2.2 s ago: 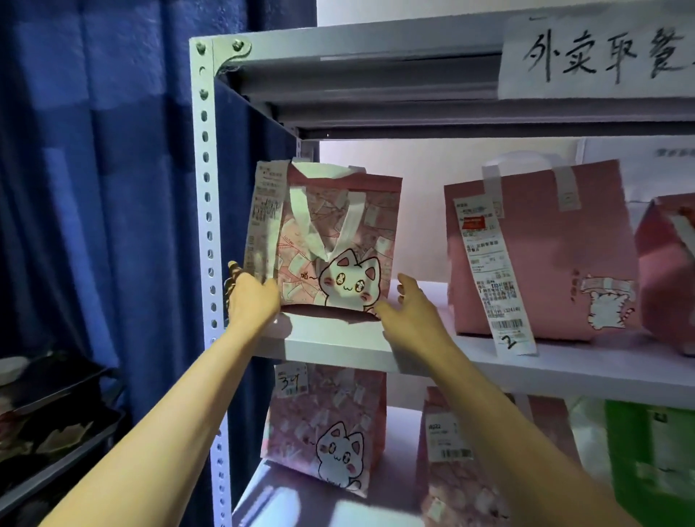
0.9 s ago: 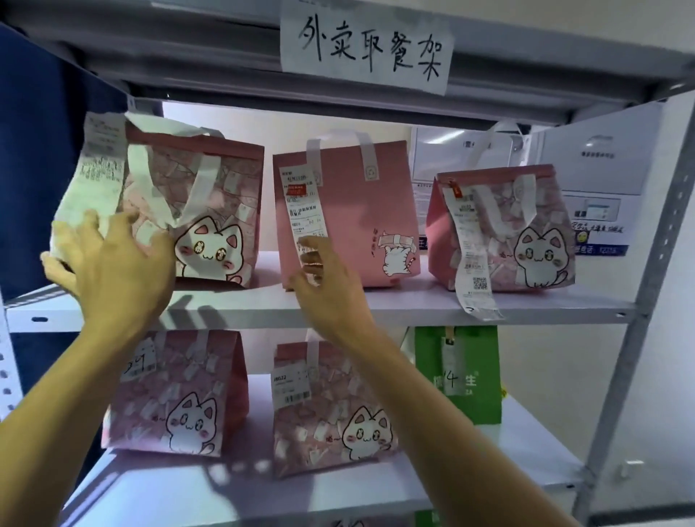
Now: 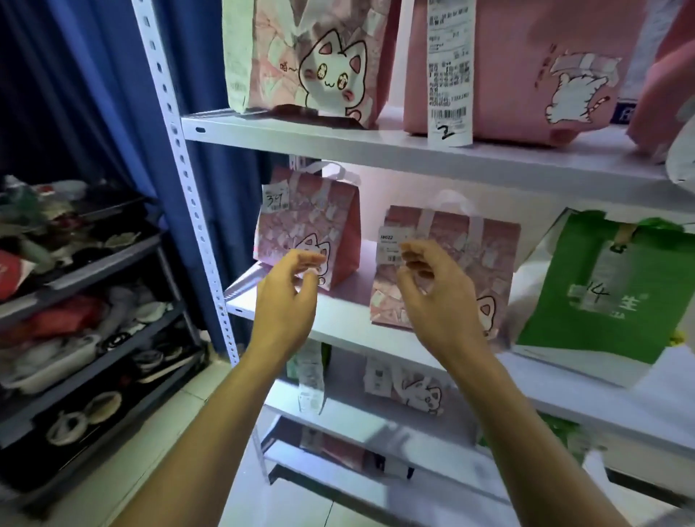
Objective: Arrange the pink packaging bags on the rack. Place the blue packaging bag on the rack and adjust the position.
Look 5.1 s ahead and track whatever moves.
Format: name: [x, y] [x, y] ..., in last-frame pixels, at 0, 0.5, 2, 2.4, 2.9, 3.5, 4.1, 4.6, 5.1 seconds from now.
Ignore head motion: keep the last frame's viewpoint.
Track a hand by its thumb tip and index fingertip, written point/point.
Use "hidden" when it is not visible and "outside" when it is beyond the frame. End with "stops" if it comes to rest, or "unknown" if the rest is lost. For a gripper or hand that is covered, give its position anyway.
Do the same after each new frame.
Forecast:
blue paper bag with receipt: [393, 467] [393, 467] [393, 467] [391, 468] [379, 512] outside [260, 466] [200, 366] [212, 285]
left hand: [308, 273]/[324, 259] [355, 333]/[373, 327] [379, 480]/[377, 468] [386, 455]/[391, 443] [369, 507]/[371, 509] outside [258, 438]/[267, 438] [221, 366]/[227, 371] [221, 288]/[226, 286]
right hand: [401, 269]/[397, 248] [428, 358]/[431, 340] [415, 476]/[424, 463] [416, 463]/[410, 453] outside/[405, 522] outside [328, 427]/[317, 432] [282, 359]/[269, 361] [298, 263]/[289, 264]

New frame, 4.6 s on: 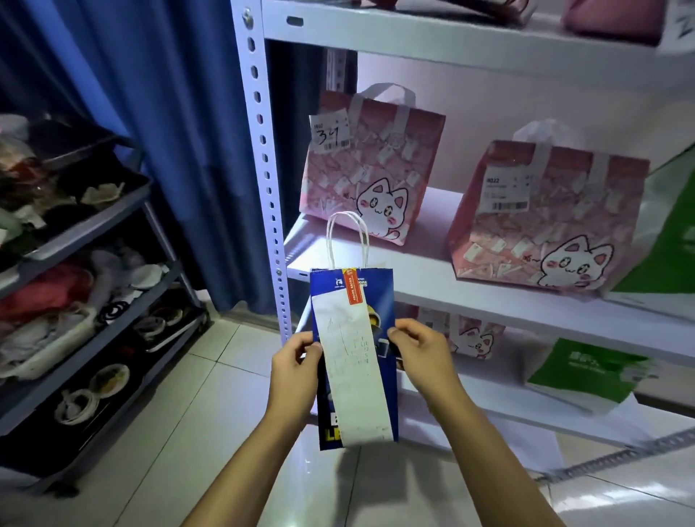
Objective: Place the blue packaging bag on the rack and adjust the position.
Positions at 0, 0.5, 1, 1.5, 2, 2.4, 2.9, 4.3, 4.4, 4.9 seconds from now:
blue paper bag with receipt: [354, 356] [345, 267] [339, 258] [325, 279] [293, 281] [301, 264] [341, 205] [380, 159] [377, 161] [377, 164]
pink cat bag labeled 39: [371, 168] [371, 168] [380, 160] [386, 191] [378, 208] [451, 274] [521, 342] [480, 321] [477, 321] [471, 335]
left hand: [316, 342]/[324, 346] [306, 251]/[316, 249] [297, 240]/[305, 243] [285, 256]/[287, 260] [253, 255]/[261, 258] [261, 228]/[270, 227] [308, 176]/[319, 167] [352, 153]/[357, 147] [348, 153]/[356, 147] [347, 157]/[351, 152]
right hand: [390, 329]/[379, 333] [397, 216]/[388, 217] [407, 182]/[408, 191] [404, 192]/[444, 186] [436, 183]/[436, 182] [559, 227]/[556, 222] [685, 283]/[684, 277] [573, 279]/[567, 274] [569, 278]/[564, 274] [576, 290]/[567, 287]

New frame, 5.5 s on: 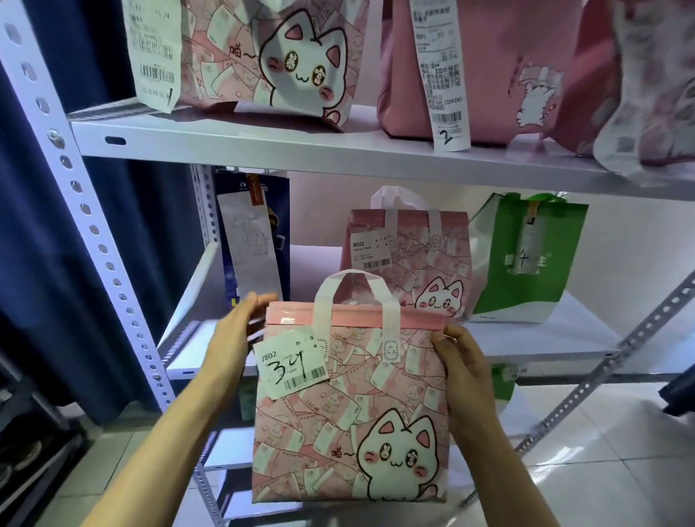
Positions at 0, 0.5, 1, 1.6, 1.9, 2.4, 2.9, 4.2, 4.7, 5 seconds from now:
pink cat bag labeled 39: [353, 402] [392, 425] [426, 385] [424, 381] [425, 379] [403, 432] [415, 520] outside outside outside
pink cat bag labeled J8022: [408, 263] [408, 263] [408, 263] [408, 263] [417, 267] [438, 285] [507, 364] outside [455, 501] [420, 485]
left hand: [260, 298]/[281, 303] [329, 342]/[329, 336] [358, 321]/[362, 320] [362, 322]/[358, 316] [363, 318]/[363, 312] [349, 360]/[341, 348] [360, 431]/[365, 416] outside outside outside
right hand: [435, 337]/[428, 335] [469, 343]/[462, 340] [482, 299]/[478, 295] [455, 225]/[457, 198] [454, 233]/[448, 227] [485, 244]/[480, 238] [563, 317]/[554, 311] outside [471, 494]/[467, 490] [442, 464]/[434, 460]

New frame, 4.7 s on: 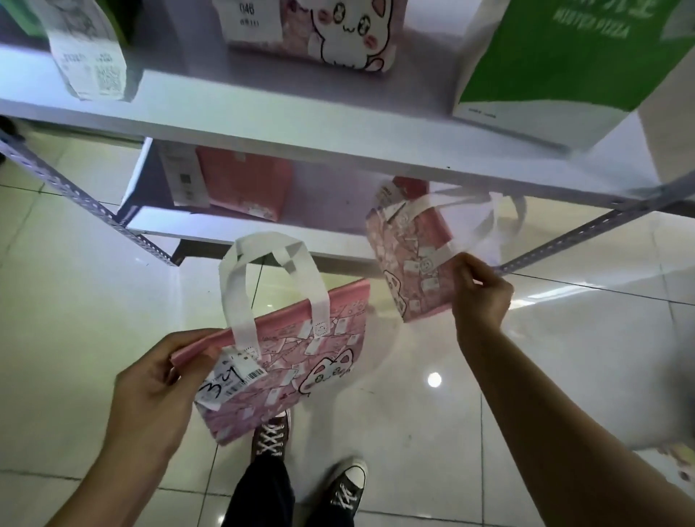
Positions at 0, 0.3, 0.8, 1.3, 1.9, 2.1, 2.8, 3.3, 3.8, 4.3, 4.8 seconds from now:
pink cat bag labeled 39: [285, 361] [298, 327] [308, 290] [340, 292] [508, 228] hidden hidden hidden hidden hidden hidden
pink cat bag labeled J8022: [415, 252] [368, 225] [354, 209] [357, 228] stops
left hand: [213, 353]/[219, 336] [235, 315]/[243, 298] [255, 281]/[262, 268] [272, 271]/[284, 252] [133, 69]/outside unknown
right hand: [456, 264]/[451, 257] [424, 220]/[414, 213] [410, 203]/[408, 181] [435, 248]/[410, 261] outside unknown

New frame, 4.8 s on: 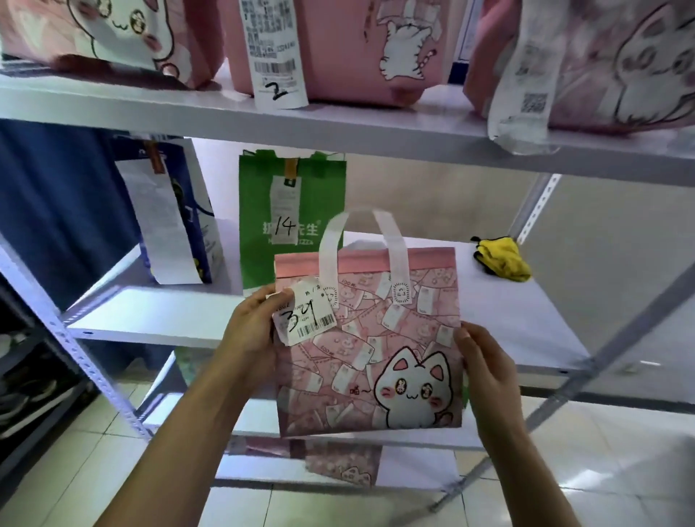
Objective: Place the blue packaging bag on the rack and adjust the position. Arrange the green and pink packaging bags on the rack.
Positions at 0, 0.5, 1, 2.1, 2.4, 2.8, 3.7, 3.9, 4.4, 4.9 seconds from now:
pink cat bag labeled 39: [369, 342] [463, 294] [481, 276] [470, 236] [464, 237] [464, 237] hidden hidden hidden hidden
left hand: [291, 293]/[296, 294] [390, 284]/[388, 271] [411, 306]/[410, 299] [408, 304]/[400, 279] [382, 322]/[391, 301] [316, 352]/[333, 335] [238, 450]/[253, 437] [230, 454]/[243, 442] [204, 457]/[216, 444] [218, 429]/[228, 417]
right hand: [461, 330]/[444, 327] [536, 300]/[522, 310] [533, 304]/[532, 305] [517, 292]/[524, 285] [496, 312]/[506, 299] [431, 342]/[432, 327] [319, 441]/[317, 428] [302, 436]/[299, 425] [260, 434]/[253, 425] [256, 418]/[252, 408]

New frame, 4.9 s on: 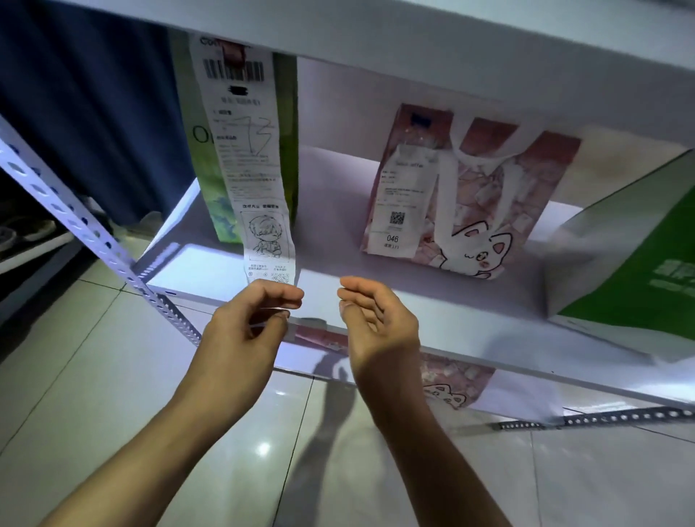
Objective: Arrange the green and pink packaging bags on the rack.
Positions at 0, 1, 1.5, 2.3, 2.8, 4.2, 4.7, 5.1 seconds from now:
narrow green coffee bag with receipt: [239, 141] [239, 141] [255, 157] [293, 158] hidden [399, 152] stops
pink cat bag labeled 046: [467, 193] [467, 193] [467, 193] [496, 230] hidden [380, 302] [278, 232] [257, 186]
left hand: [281, 315]/[305, 298] [241, 233]/[237, 219] [226, 187]/[222, 166] [263, 170]/[276, 174] unknown
right hand: [354, 306]/[348, 288] [488, 274]/[480, 258] [517, 250]/[564, 242] [529, 270]/[526, 268] unknown

